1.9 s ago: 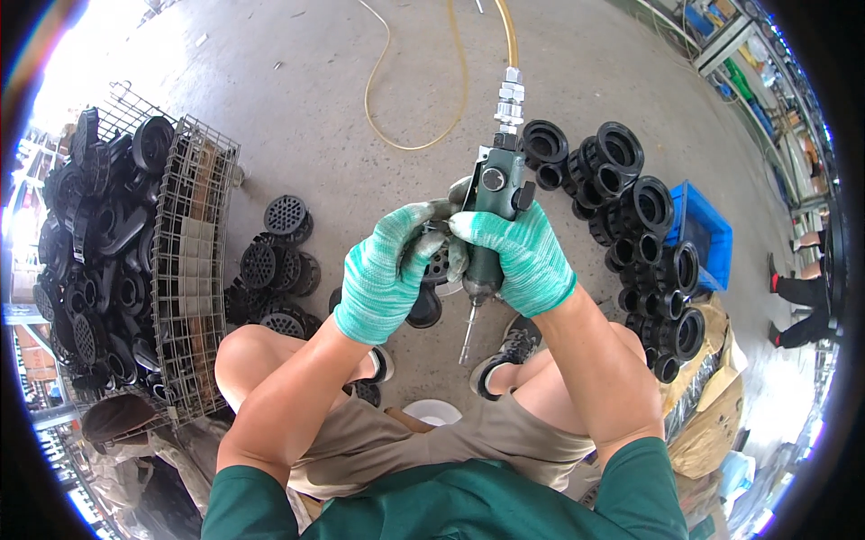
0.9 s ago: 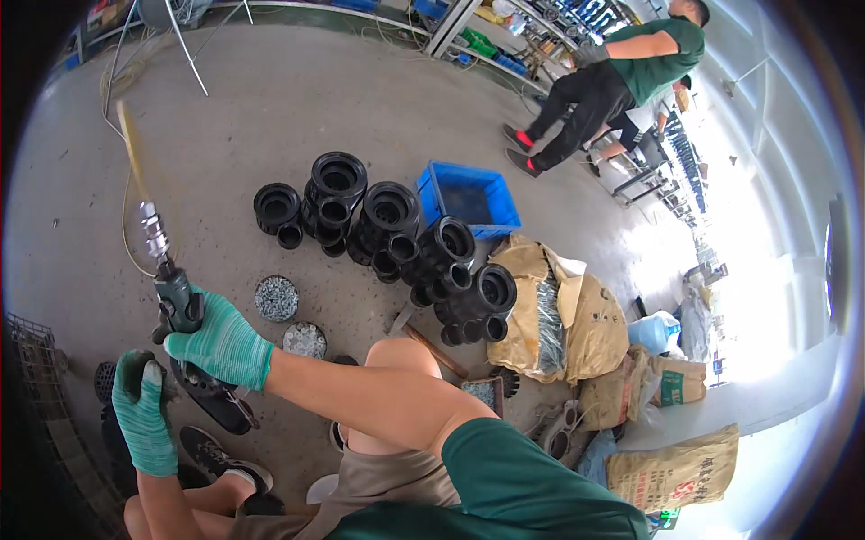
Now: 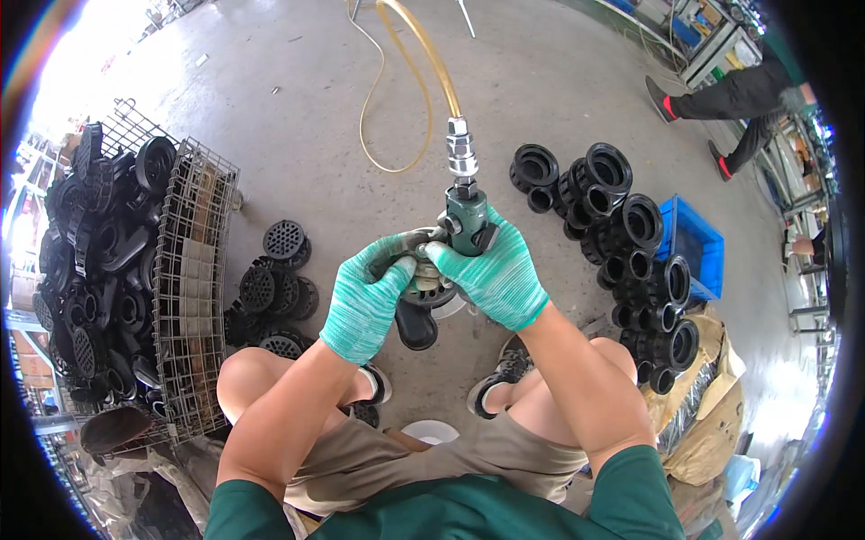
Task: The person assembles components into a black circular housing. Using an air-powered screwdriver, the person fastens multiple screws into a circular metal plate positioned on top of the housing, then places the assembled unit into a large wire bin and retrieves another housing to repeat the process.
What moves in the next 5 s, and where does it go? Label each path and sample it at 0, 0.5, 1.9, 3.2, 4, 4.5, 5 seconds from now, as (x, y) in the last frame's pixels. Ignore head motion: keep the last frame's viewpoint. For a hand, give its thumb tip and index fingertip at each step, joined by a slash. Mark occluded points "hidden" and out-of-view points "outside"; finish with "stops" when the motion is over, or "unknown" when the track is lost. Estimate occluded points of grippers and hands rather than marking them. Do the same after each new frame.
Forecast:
green pneumatic screwdriver: (468, 232) (468, 230) (537, 187) (491, 190) (438, 233) (403, 241) (384, 248)
silver screw: (423, 248) (422, 254) (401, 275) (399, 265) (401, 275) hidden hidden
left hand: (415, 259)/(423, 238) (417, 257)/(424, 240) (403, 269)/(410, 279) (394, 267)/(396, 255) (399, 281)/(396, 258) (428, 286)/(404, 251) (432, 282)/(405, 248)
right hand: (429, 252)/(440, 220) (434, 248)/(441, 228) (543, 147)/(535, 146) (470, 169)/(482, 155) (404, 247)/(411, 212) (378, 261)/(373, 230) (360, 268)/(355, 245)

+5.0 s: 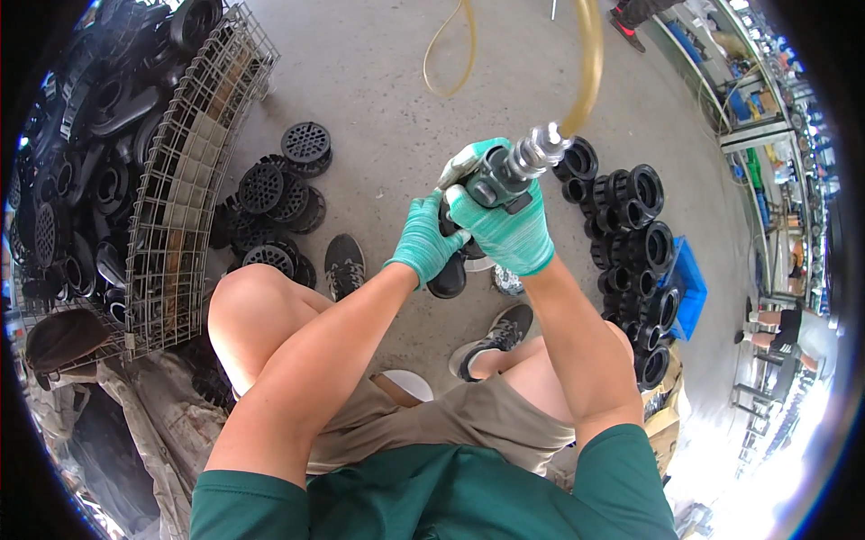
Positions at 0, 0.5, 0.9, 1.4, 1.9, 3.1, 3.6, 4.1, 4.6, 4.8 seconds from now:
green pneumatic screwdriver: (492, 185) (490, 181) (497, 180) (489, 180) (567, 153) (552, 181) (603, 155) (566, 152) (557, 151) (555, 150)
black housing with perforated round plate: (456, 243) (456, 240) (459, 238) (471, 240) (471, 240) (471, 240) (479, 225) stops
left hand: (467, 233)/(447, 191) (466, 234)/(447, 191) (465, 235)/(447, 194) (403, 140)/(404, 121) (502, 226)/(500, 168) (534, 253)/(523, 229) (465, 256)/(453, 174) (477, 261)/(467, 178) (471, 259)/(459, 182) (472, 260)/(458, 181)
right hand: (454, 196)/(460, 170) (456, 192)/(459, 166) (459, 191)/(459, 166) (449, 189)/(453, 159) (527, 142)/(532, 119) (516, 176)/(525, 164) (581, 137)/(595, 119) (526, 147)/(536, 123) (520, 152)/(530, 130) (516, 155)/(525, 135)

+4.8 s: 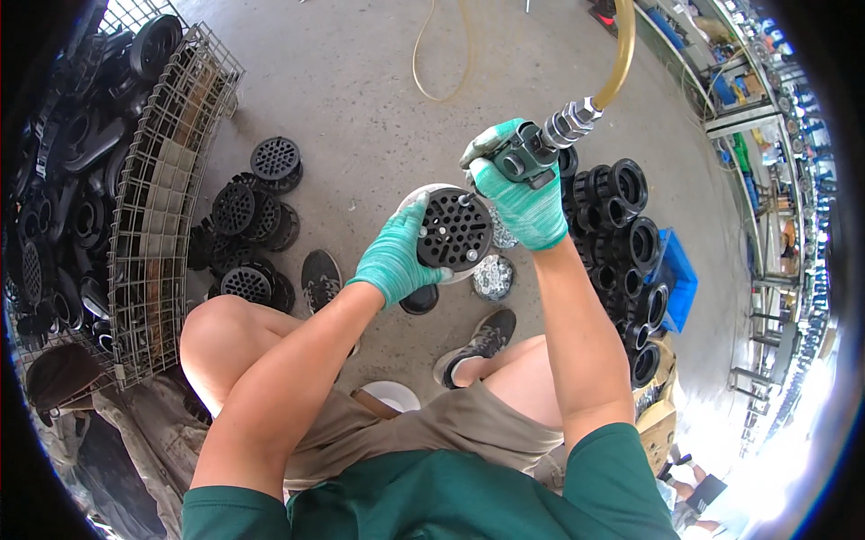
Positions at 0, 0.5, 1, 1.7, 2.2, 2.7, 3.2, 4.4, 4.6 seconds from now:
green pneumatic screwdriver: (519, 158) (524, 154) (558, 166) (540, 252) (549, 240) (546, 238) (505, 190) (473, 190) (472, 189)
right hand: (477, 167)/(485, 144) (485, 161)/(490, 137) (518, 166)/(526, 133) (494, 249)/(506, 226) (504, 241)/(514, 217) (500, 243)/(507, 215) (456, 199)/(467, 166) (428, 203)/(433, 180) (427, 204)/(431, 180)

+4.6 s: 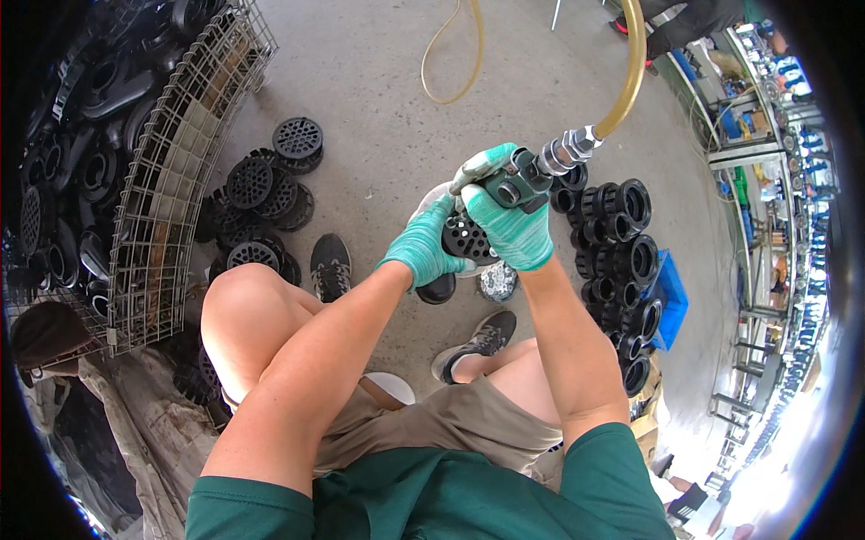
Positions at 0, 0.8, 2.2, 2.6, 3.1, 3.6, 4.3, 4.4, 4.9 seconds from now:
green pneumatic screwdriver: (511, 184) (588, 167) (566, 163) (565, 162) (596, 215) (571, 242) (572, 236) stops
left hand: (475, 262)/(463, 192) (461, 250)/(454, 212) (448, 228)/(449, 213) stops
right hand: (467, 193)/(476, 170) (559, 154)/(573, 129) (533, 155)/(547, 140) (533, 155)/(545, 139) (560, 203)/(576, 177) (529, 235)/(546, 212) stops

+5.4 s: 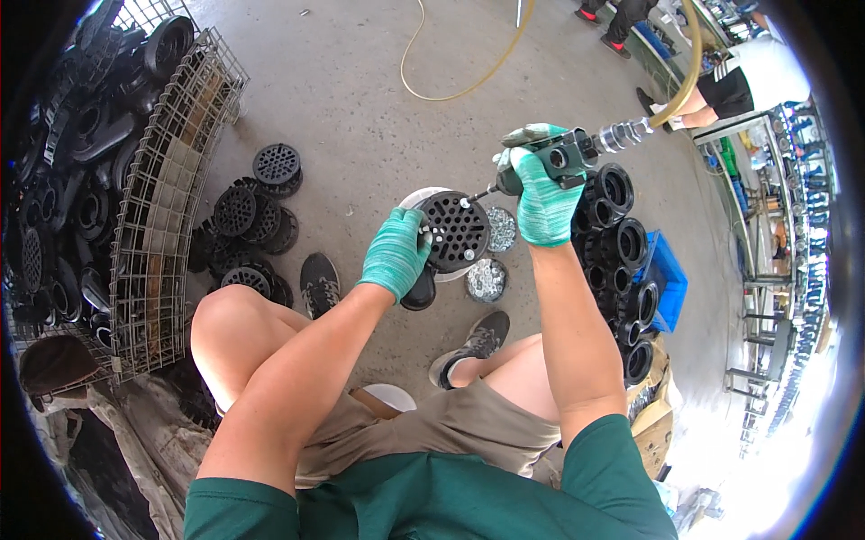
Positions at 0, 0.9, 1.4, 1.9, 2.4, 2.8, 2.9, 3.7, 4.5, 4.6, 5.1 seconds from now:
green pneumatic screwdriver: (549, 162) (522, 153) (524, 153) (628, 201) (696, 261) (709, 271) (712, 273) (720, 272) (690, 271) (675, 271) (624, 283)
left hand: (422, 235)/(421, 217) (423, 237)/(421, 218) (423, 237)/(421, 219) (417, 230)/(416, 218) (450, 249)/(450, 240) (446, 251)/(443, 239) (447, 250)/(444, 239) (436, 197)/(433, 185) (551, 258)/(549, 220) (537, 277)/(545, 233) (491, 254)/(495, 230)
right hand: (519, 153)/(531, 130) (490, 155)/(500, 138) (491, 155)/(500, 135) (564, 183)/(580, 157) (590, 214)/(604, 186) (602, 218)/(614, 193) (607, 217)/(619, 192) (626, 210)/(637, 186) (611, 209)/(602, 182) (595, 216)/(587, 182) (529, 243)/(524, 228)

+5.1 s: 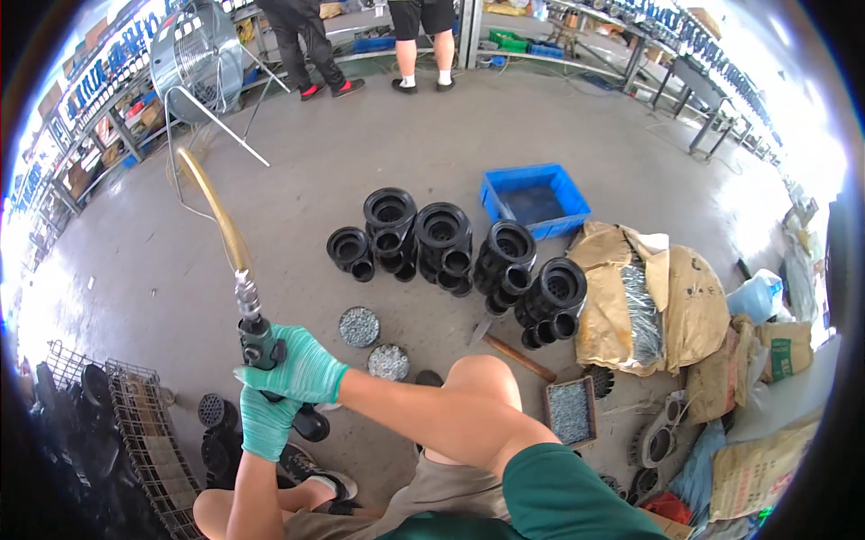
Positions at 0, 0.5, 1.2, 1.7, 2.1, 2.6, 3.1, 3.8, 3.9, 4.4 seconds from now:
green pneumatic screwdriver: (264, 359) (268, 371) (302, 381) (388, 370) (391, 422) (400, 419) (361, 421) stops
black housing with perforated round plate: (303, 413) (303, 413) (303, 413) (303, 413) (303, 413) (303, 413) (242, 402) (224, 303) (246, 279) (312, 250)
left hand: (290, 379)/(286, 362) (274, 374)/(288, 362) (348, 412)/(336, 395) (242, 391)/(235, 373) (241, 402)/(225, 384) (253, 404)/(243, 385) (257, 394)/(248, 381) (252, 395)/(242, 382) (261, 406)/(251, 392) (269, 426)/(257, 409)
right hand: (244, 377)/(257, 363) (257, 391)/(267, 379) (286, 391)/(294, 381) (379, 374)/(381, 370) (385, 419)/(391, 417) (400, 422)/(408, 403) (335, 409)/(332, 420) (292, 297)/(298, 293) (299, 272)/(307, 268) (350, 262)/(358, 250)

